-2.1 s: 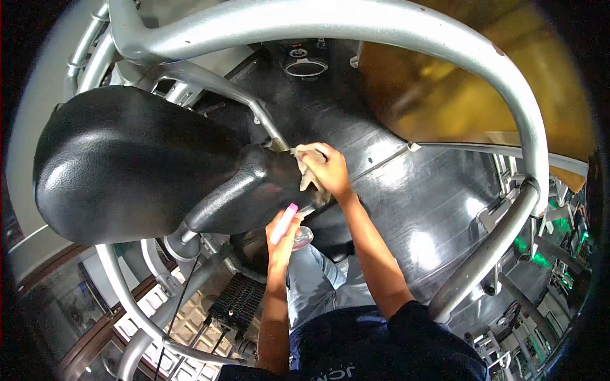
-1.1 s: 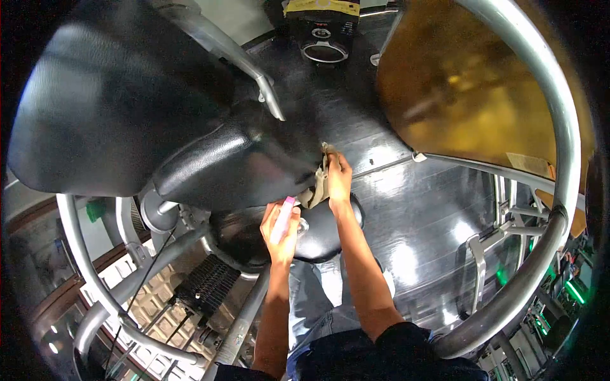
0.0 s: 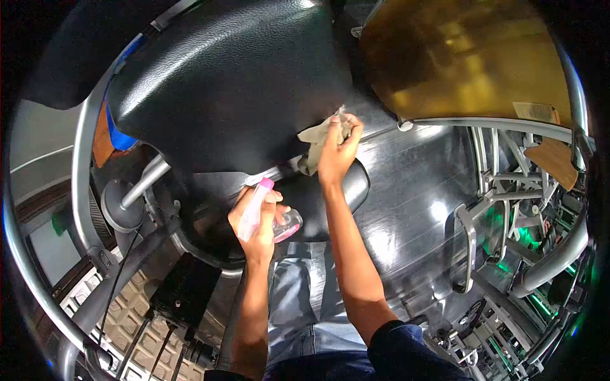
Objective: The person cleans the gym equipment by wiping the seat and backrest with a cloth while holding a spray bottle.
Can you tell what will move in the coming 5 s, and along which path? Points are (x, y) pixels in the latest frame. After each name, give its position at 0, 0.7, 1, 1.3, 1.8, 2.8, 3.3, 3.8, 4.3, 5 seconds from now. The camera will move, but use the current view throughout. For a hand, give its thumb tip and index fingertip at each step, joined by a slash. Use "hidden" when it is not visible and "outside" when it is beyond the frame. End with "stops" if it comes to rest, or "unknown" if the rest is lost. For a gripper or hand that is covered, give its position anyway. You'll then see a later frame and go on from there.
beige cleaning cloth: (320, 140) (299, 133) (273, 153) (275, 143) (271, 153) (221, 161) (212, 173) (224, 185) (201, 190) (186, 120)
clear spray bottle with pink nozzle: (273, 217) (251, 242) (243, 242) (227, 242) (227, 242) (221, 233) (214, 236) (204, 240) (191, 243) (187, 246)
left hand: (270, 195)/(277, 195) (247, 223)/(253, 224) (239, 223)/(243, 223) (222, 224)/(228, 222) (223, 225)/(226, 222) (210, 211)/(221, 209) (199, 214)/(209, 207) (184, 220)/(199, 216) (170, 226)/(182, 222) (171, 226)/(181, 223)
right hand: (337, 116)/(342, 114) (307, 118)/(320, 107) (281, 139)/(284, 128) (281, 125)/(284, 114) (266, 149)/(267, 135) (221, 161)/(214, 144) (208, 170)/(203, 154) (222, 182)/(217, 169) (199, 185)/(193, 172) (153, 168)/(152, 162)

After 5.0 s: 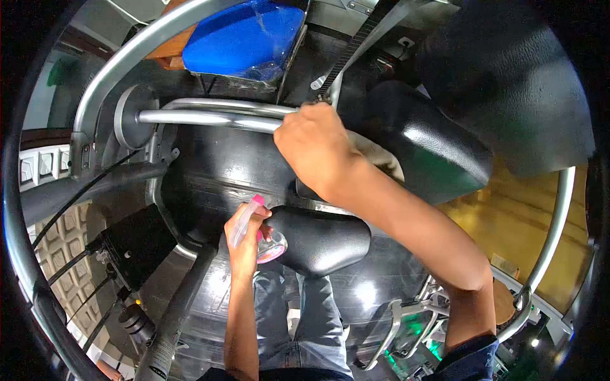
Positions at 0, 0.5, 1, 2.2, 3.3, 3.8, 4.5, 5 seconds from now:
beige cleaning cloth: (377, 156) (332, 119) (297, 177) (316, 196) (336, 203) (362, 203) (365, 209) (395, 213)
clear spray bottle with pink nozzle: (262, 237) (256, 235) (253, 234) (282, 253) (287, 250) (311, 244) (329, 259) (336, 264)
left hand: (258, 207)/(266, 210) (254, 207)/(260, 212) (253, 209)/(256, 213) (286, 235)/(286, 239) (293, 232)/(294, 236) (315, 224)/(316, 227) (335, 239)/(331, 240) (343, 247)/(338, 248)
right hand: (298, 149)/(293, 139) (295, 146)/(286, 135) (301, 176)/(298, 168) (310, 202)/(317, 194) (335, 205)/(342, 199) (360, 205)/(371, 199) (364, 210)/(373, 205) (391, 211)/(404, 206)

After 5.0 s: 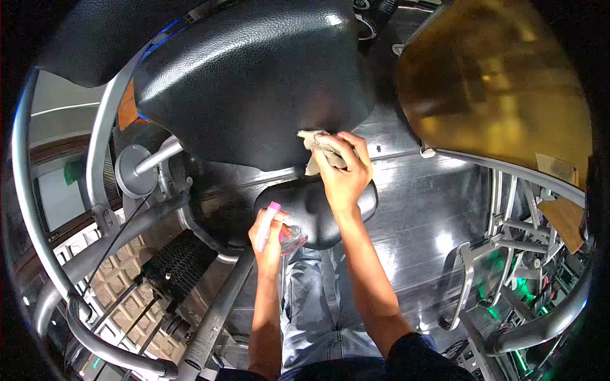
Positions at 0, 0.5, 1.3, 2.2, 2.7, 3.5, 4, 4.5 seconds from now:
beige cleaning cloth: (319, 150) (347, 147) (339, 157) (342, 178) (347, 167) (316, 165) (293, 165) (299, 170)
clear spray bottle with pink nozzle: (282, 233) (291, 221) (308, 209) (317, 203) (316, 206) (293, 214) (257, 229) (243, 237)
left hand: (278, 213)/(284, 215) (285, 199)/(292, 203) (303, 184)/(308, 188) (325, 178)/(324, 178) (321, 183)/(317, 194) (291, 198)/(293, 201) (257, 214)/(261, 215) (247, 224)/(249, 226)
right hand: (317, 150)/(325, 136) (347, 146)/(354, 131) (363, 129)/(359, 123) (350, 155)/(350, 153) (360, 151)/(359, 146) (328, 153)/(334, 149) (306, 151)/(315, 149) (311, 157)/(320, 156)

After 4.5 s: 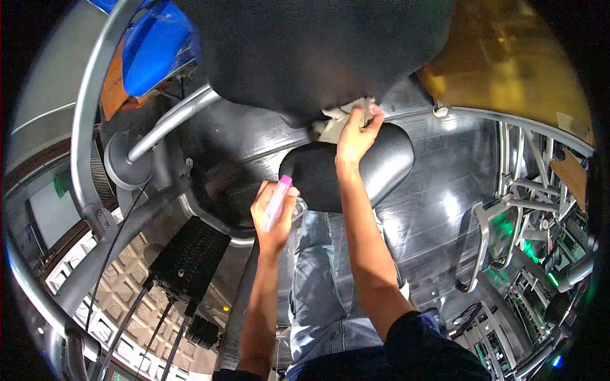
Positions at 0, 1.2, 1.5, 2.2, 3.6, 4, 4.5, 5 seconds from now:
beige cleaning cloth: (341, 120) (293, 144) (270, 143) (248, 143) (300, 144) (317, 123) (338, 123) (332, 131)
clear spray bottle with pink nozzle: (287, 206) (263, 189) (253, 192) (244, 203) (280, 202) (292, 200) (296, 201) (310, 195)
left hand: (292, 188)/(293, 191) (261, 169)/(267, 171) (249, 172)/(252, 172) (234, 183)/(238, 185) (275, 179)/(281, 183) (291, 176)/(294, 179) (291, 177)/(296, 181) (306, 172)/(308, 173)
right hand: (356, 103)/(364, 103) (305, 126)/(309, 122) (285, 120)/(288, 117) (279, 114)/(266, 109) (313, 127)/(318, 128) (332, 113)/(337, 110) (360, 107)/(362, 107) (351, 113)/(354, 116)

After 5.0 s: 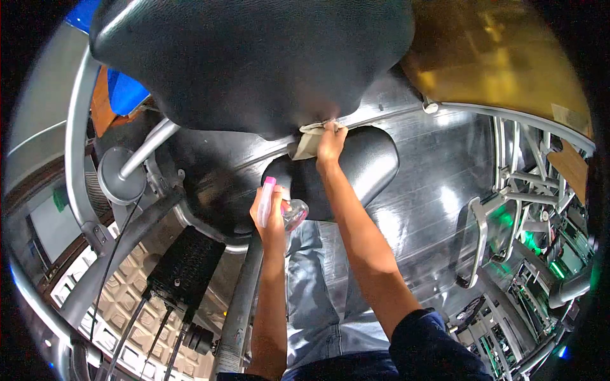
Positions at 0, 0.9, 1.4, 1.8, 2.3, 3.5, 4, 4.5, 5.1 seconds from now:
beige cleaning cloth: (311, 139) (356, 111) (364, 111) (339, 131) (291, 155) (376, 176) (383, 177) (387, 149) (383, 137)
clear spray bottle with pink nozzle: (284, 210) (321, 181) (318, 184) (316, 185) (301, 196) (300, 229) (358, 187) (352, 196) (350, 193)
left hand: (279, 187)/(281, 187) (320, 160)/(321, 162) (315, 165)/(316, 169) (312, 165)/(313, 167) (296, 178)/(301, 181) (311, 199)/(312, 192) (369, 146)/(364, 145) (351, 150)/(352, 156) (339, 144)/(347, 157)
right hand: (329, 119)/(333, 122) (364, 96)/(369, 95) (361, 87)/(358, 87) (357, 106)/(346, 103) (300, 130)/(293, 131) (375, 156)/(374, 152) (392, 160)/(390, 160) (387, 136)/(389, 128) (381, 125)/(384, 120)

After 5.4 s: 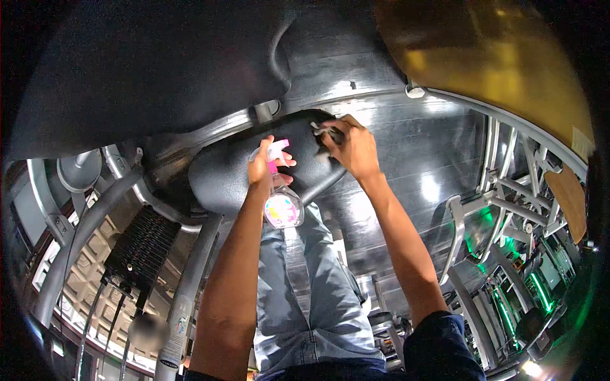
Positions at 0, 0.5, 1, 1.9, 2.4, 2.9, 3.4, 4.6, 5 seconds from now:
beige cleaning cloth: (328, 136) (325, 113) (303, 115) (302, 138) (283, 132) (280, 119) (289, 123) (254, 141) (251, 162)
clear spray bottle with pink nozzle: (281, 192) (281, 193) (280, 193) (282, 196) (246, 214) (230, 211) (232, 211) (231, 212) (228, 216)
left hand: (270, 132)/(284, 145) (271, 136)/(285, 146) (282, 139)/(286, 149) (278, 138)/(285, 145) (214, 172)/(229, 166) (203, 164)/(220, 164) (206, 164)/(226, 165) (212, 168)/(229, 170) (212, 172)/(227, 173)
right hand: (326, 134)/(328, 123) (311, 102)/(322, 94) (295, 117)/(293, 103) (301, 140)/(294, 135) (271, 131)/(276, 124) (273, 120)/(282, 109) (277, 109)/(296, 103) (248, 144)/(248, 134) (246, 160)/(241, 150)

